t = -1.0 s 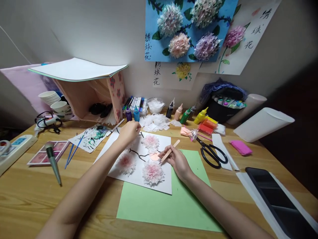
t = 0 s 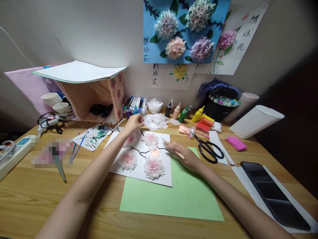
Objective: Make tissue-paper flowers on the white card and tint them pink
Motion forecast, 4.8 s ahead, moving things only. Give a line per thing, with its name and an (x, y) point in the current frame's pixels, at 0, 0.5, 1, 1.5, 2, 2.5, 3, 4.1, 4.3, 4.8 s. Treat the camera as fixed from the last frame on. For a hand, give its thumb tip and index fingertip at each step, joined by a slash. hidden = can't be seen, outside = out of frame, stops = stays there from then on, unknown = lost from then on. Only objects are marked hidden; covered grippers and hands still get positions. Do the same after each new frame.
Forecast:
wooden craft stick: (172, 149) (166, 163) (167, 137) (183, 140) (184, 143) (158, 162) (159, 162) (162, 162) stops
white card with pink flowers: (140, 153) (132, 156) stops
small white tissue square: hidden (144, 120) (151, 132) (165, 138) (150, 138) (138, 151) (139, 152) (144, 156) stops
small white tissue square: hidden hidden hidden (168, 139) (171, 143) (168, 147) stops
left hand: (143, 125)/(143, 122) (145, 125)/(146, 118) (151, 132)/(150, 137) (166, 137)/(165, 134) (148, 137)/(148, 138) (134, 148)/(135, 149) (135, 151)/(136, 151) (141, 154)/(142, 155) stops
right hand: (172, 151)/(166, 148) (164, 166)/(160, 166) (155, 133)/(161, 134) (171, 138)/(177, 140) (174, 140)/(178, 140) (157, 161)/(154, 164) (159, 161)/(156, 164) (160, 160)/(158, 164) (161, 160)/(158, 164) (163, 161)/(161, 167)

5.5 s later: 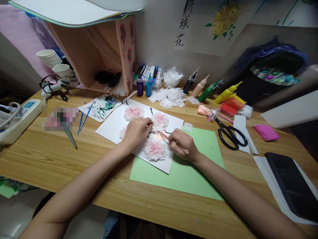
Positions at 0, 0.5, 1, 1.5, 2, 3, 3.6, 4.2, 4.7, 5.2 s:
wooden craft stick: (173, 142) (173, 135) (173, 137) (174, 137) (172, 135) (200, 131) (178, 134) (172, 139) (174, 138) (174, 144)
small white tissue square: (188, 127) (188, 127) (188, 127) (188, 127) (188, 127) (188, 127) (158, 134) (149, 126) (155, 133) (156, 132)
left hand: (152, 125)/(152, 127) (151, 126)/(151, 128) (151, 126)/(151, 128) (150, 126)/(151, 128) (151, 126)/(151, 128) (151, 128)/(153, 120) (157, 131)/(157, 133) (146, 124)/(147, 124) (153, 130)/(154, 132) (154, 129)/(154, 132)
right hand: (173, 140)/(171, 146) (170, 131)/(171, 141) (171, 133)/(171, 143) (173, 133)/(172, 142) (171, 131)/(171, 140) (192, 132)/(192, 133) (162, 134)/(167, 133) (173, 135)/(162, 143) (173, 134)/(163, 140) (175, 142)/(164, 147)

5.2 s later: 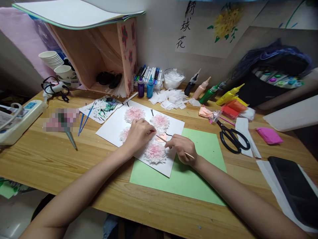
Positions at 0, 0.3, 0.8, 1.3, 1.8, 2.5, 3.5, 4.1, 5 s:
wooden craft stick: (175, 147) (173, 144) (174, 138) (174, 141) (176, 142) (177, 140) (175, 140) (175, 139) (178, 142)
right hand: (176, 146)/(165, 150) (173, 141)/(165, 147) (170, 133)/(168, 143) (170, 137)/(167, 146) (172, 137)/(167, 147) (174, 134)/(169, 145) (172, 133)/(169, 146) (172, 131)/(168, 144) (178, 135)/(171, 147)

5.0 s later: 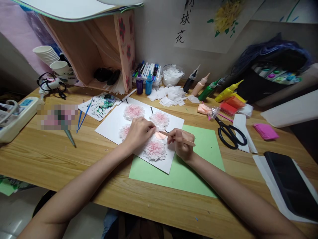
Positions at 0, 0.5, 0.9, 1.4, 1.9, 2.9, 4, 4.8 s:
wooden craft stick: (176, 138) (172, 138) (172, 138) (171, 133) (184, 131) (184, 135) (200, 126) (208, 121)
left hand: (155, 128)/(155, 130) (153, 126)/(155, 129) (154, 126)/(155, 128) (153, 126)/(155, 129) (154, 127)/(155, 129) (160, 96)/(162, 95) (172, 115)/(169, 118) (175, 118)/(173, 120)
right hand: (176, 131)/(169, 143) (168, 132)/(166, 143) (169, 132)/(165, 143) (166, 127)/(165, 140) (183, 121)/(174, 134) (179, 134)/(172, 128) (178, 121)/(183, 123) (186, 118)/(191, 120)

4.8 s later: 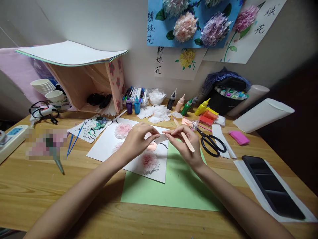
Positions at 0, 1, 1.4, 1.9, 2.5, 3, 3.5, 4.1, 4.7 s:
left hand: (159, 136)/(158, 137) (158, 134)/(156, 134) (165, 137)/(164, 141) (163, 137)/(162, 141) (161, 137)/(162, 138) (160, 137)/(160, 139) (163, 132)/(160, 136) (158, 128)/(158, 132) (162, 134)/(155, 129)
right hand: (167, 135)/(172, 136) (167, 136)/(174, 137) (167, 137)/(173, 140) (167, 140)/(171, 143) (167, 138)/(175, 141) (166, 138)/(175, 140) (168, 133)/(176, 134) (165, 137)/(171, 137) (168, 136)/(179, 139)

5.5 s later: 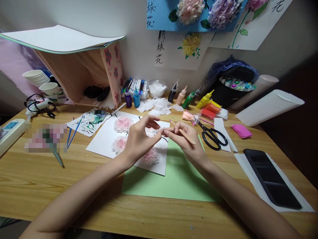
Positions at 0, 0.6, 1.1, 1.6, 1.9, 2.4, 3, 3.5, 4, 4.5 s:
small white tissue square: (163, 131) (162, 132) (162, 132) (163, 132) (165, 130) (165, 128) (166, 133) (160, 129) (157, 126) (153, 121)
left hand: (162, 130)/(160, 121) (159, 131)/(160, 122) (160, 132)/(160, 123) (160, 132)/(160, 124) (163, 133)/(166, 128) (161, 129)/(163, 130) (168, 134)/(165, 128) (160, 124)/(160, 127) (156, 120)/(155, 122) (151, 117)/(150, 119)

